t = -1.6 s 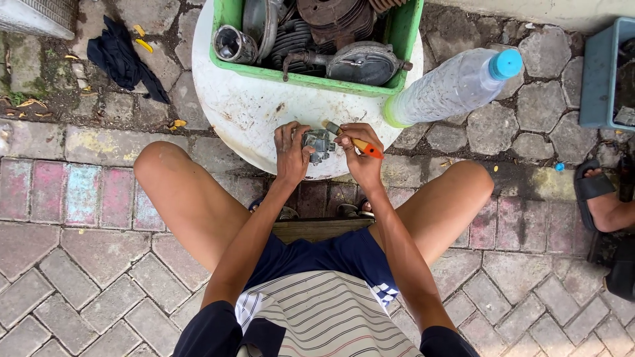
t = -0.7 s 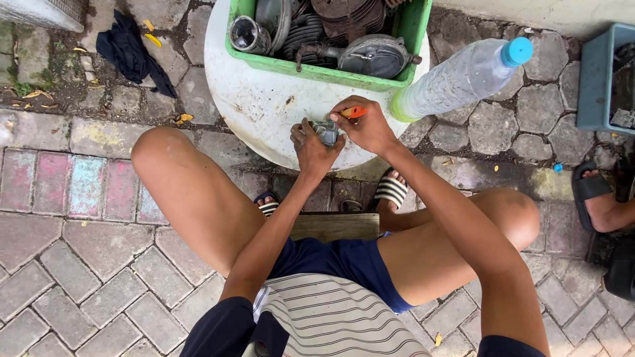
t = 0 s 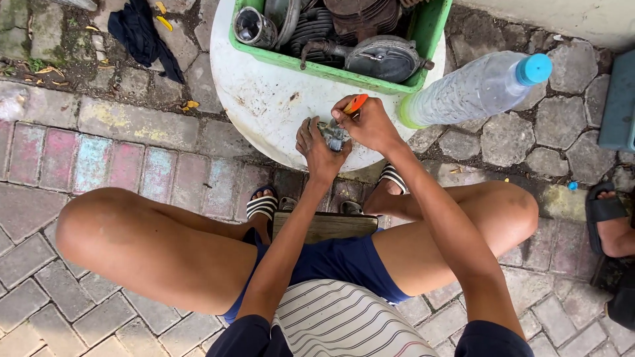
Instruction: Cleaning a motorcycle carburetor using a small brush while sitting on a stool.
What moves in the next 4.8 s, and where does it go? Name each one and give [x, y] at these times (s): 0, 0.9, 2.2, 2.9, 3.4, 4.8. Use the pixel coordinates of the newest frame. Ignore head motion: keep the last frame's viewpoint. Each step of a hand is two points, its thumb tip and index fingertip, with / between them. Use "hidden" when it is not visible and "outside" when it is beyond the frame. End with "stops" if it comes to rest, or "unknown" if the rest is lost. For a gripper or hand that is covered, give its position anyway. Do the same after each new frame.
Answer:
small gray metal carburetor: [332, 135] [332, 133] [333, 122] [322, 127] [325, 120] [328, 122]
small brush with orange handle: [351, 107] [342, 105] [352, 95] [322, 88] [330, 88] [338, 83]
left hand: [347, 143]/[318, 118] [345, 134]/[320, 112] [353, 135]/[320, 96] [332, 138]/[313, 108] [339, 132]/[314, 92] [341, 132]/[319, 92]
right hand: [335, 112]/[334, 112] [332, 115]/[331, 113] [339, 100]/[337, 102] [315, 99]/[317, 101] [323, 97]/[324, 98] [324, 87]/[326, 87]

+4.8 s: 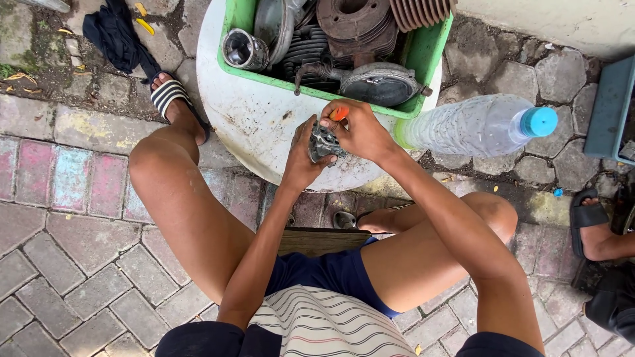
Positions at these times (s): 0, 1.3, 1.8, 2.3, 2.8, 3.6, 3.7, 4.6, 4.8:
small brush with orange handle: [337, 115] [327, 123] [328, 129] [327, 135] [325, 129] [337, 123] [339, 120] [351, 144] [355, 142]
right hand: [322, 119]/[324, 119] [324, 133]/[335, 135] [318, 141]/[326, 143] [320, 144]/[326, 142] [320, 143]/[330, 144] [324, 125]/[327, 129] [329, 135]/[331, 138] [346, 149]/[346, 149] [346, 153]/[345, 151]

